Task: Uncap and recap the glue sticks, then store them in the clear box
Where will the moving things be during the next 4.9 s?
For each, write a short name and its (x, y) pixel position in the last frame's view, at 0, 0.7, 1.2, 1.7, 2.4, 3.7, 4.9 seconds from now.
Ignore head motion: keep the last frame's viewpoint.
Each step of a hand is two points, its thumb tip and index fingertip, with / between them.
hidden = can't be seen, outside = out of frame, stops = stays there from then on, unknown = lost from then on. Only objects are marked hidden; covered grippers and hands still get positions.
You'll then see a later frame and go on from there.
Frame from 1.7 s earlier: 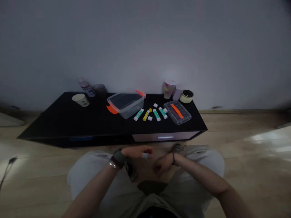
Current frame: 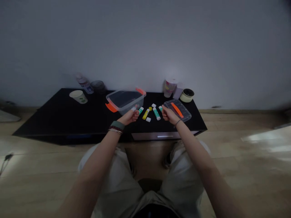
green glue stick: (156, 114) (156, 114) (155, 112) (154, 110) (151, 117) (151, 111) (144, 106)
white glue stick cap: (148, 119) (149, 118) (144, 113) (143, 110) (146, 114) (147, 106) (138, 99)
left hand: (139, 106)/(135, 115) (146, 113)/(144, 114) (147, 111)/(145, 114) (143, 106)/(143, 111) (147, 109)/(146, 114) (149, 106)/(148, 105) (137, 97)/(138, 98)
right hand: (160, 105)/(164, 114) (147, 119)/(149, 117) (152, 113)/(156, 111) (153, 114)/(155, 113) (148, 119)/(151, 117) (146, 115)/(148, 115) (147, 109)/(145, 113)

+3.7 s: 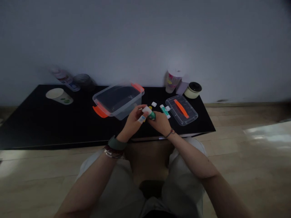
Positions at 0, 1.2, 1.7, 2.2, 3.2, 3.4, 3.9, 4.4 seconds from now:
green glue stick: (151, 115) (143, 114) (115, 102) (115, 105) (116, 111) stops
green glue stick: (165, 111) (165, 111) (165, 111) (165, 111) (164, 110) (162, 108) (144, 115) (143, 117)
white glue stick cap: (146, 111) (133, 104) (111, 94) (112, 98) (112, 107) stops
left hand: (150, 111)/(147, 107) (132, 101)/(134, 100) (115, 93)/(111, 91) unknown
right hand: (146, 119)/(149, 117) (146, 114)/(144, 118) (149, 109)/(145, 117) (149, 108)/(145, 117) (162, 116)/(167, 112) (159, 112)/(165, 112) (155, 109)/(157, 111) (163, 110)/(163, 109)

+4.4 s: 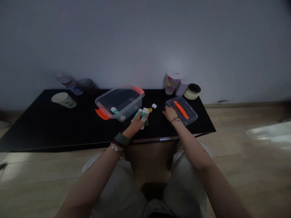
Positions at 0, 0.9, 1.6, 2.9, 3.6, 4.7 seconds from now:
green glue stick: (144, 118) (145, 123) (150, 118) (145, 124) (152, 121) (154, 121)
white glue stick cap: hidden (150, 114) (148, 109) (140, 121) (149, 114) (149, 112)
left hand: (151, 113)/(147, 118) (150, 115)/(151, 119) (148, 112)/(150, 112) (141, 104)/(148, 107) (150, 112)/(152, 110) (153, 114)/(154, 109)
right hand: (163, 112)/(163, 110) (150, 112)/(151, 113) (145, 123)/(144, 118) (143, 127)/(145, 124) (145, 127)/(149, 127) (143, 123)/(147, 124)

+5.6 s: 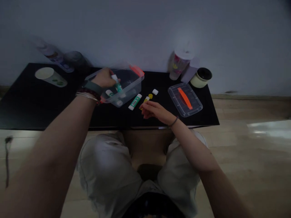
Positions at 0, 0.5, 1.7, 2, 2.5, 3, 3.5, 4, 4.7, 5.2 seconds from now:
green glue stick: (118, 87) (120, 96) (117, 95) stops
green glue stick: (135, 102) (135, 102) (137, 98) (142, 99) (144, 102) (146, 104) (143, 107) (142, 106) (148, 111) (150, 113)
white glue stick cap: (114, 78) (116, 89) (112, 89) stops
white glue stick cap: (155, 92) (155, 92) (155, 92) (155, 93) (157, 90) (153, 91) (151, 91) (149, 94) hidden hidden
left hand: (119, 83)/(113, 77) (116, 94)/(114, 90) (138, 104)/(138, 101) (143, 103)/(143, 99) (144, 103)/(147, 101) (146, 101)/(151, 101) (145, 98)/(148, 105) (142, 97)/(146, 104) (154, 112)/(151, 117) (151, 114)/(151, 112)
right hand: (139, 104)/(140, 109) (139, 104)/(142, 108) (159, 95)/(157, 88) (158, 96)/(155, 90) (156, 92)/(157, 89) (152, 90)/(154, 90) (150, 94)/(151, 90) (148, 99)/(150, 93) (152, 102)/(155, 106) (151, 102)/(153, 106)

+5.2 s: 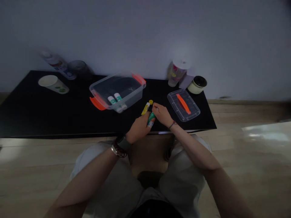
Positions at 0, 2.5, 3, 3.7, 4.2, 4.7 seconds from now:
green glue stick: (151, 119) (125, 97) (125, 101) (123, 98) stops
left hand: (153, 119)/(153, 117) (124, 97)/(121, 88) (122, 100)/(118, 98) (140, 101)/(140, 101) (150, 109)/(144, 107) (143, 109)/(140, 109)
right hand: (152, 108)/(155, 112) (150, 107)/(146, 108) (148, 109)/(145, 110) (155, 100)/(154, 105) (157, 104)/(158, 101) (153, 107)/(148, 98)

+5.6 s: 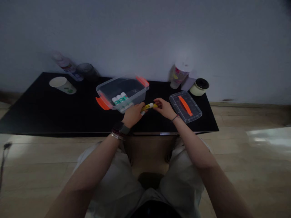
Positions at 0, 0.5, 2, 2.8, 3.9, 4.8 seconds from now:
yellow glue stick: (148, 107) (151, 110) (151, 114) (151, 108) (157, 101) (157, 111)
yellow glue stick cap: (155, 105) (156, 107) hidden (157, 105) (157, 98) (157, 106)
clear box with orange latches: (122, 94) (122, 94) (122, 94) (123, 94) (145, 101) (150, 104)
left hand: (146, 111)/(145, 108) (149, 111)/(150, 111) (152, 116)/(151, 114) (132, 102)/(128, 97) (136, 115)/(143, 113) (140, 118)/(147, 117)
right hand: (153, 108)/(153, 102) (156, 105)/(155, 106) (154, 107)/(154, 115) (156, 102)/(159, 106) (153, 101)/(154, 97) (159, 107)/(157, 106)

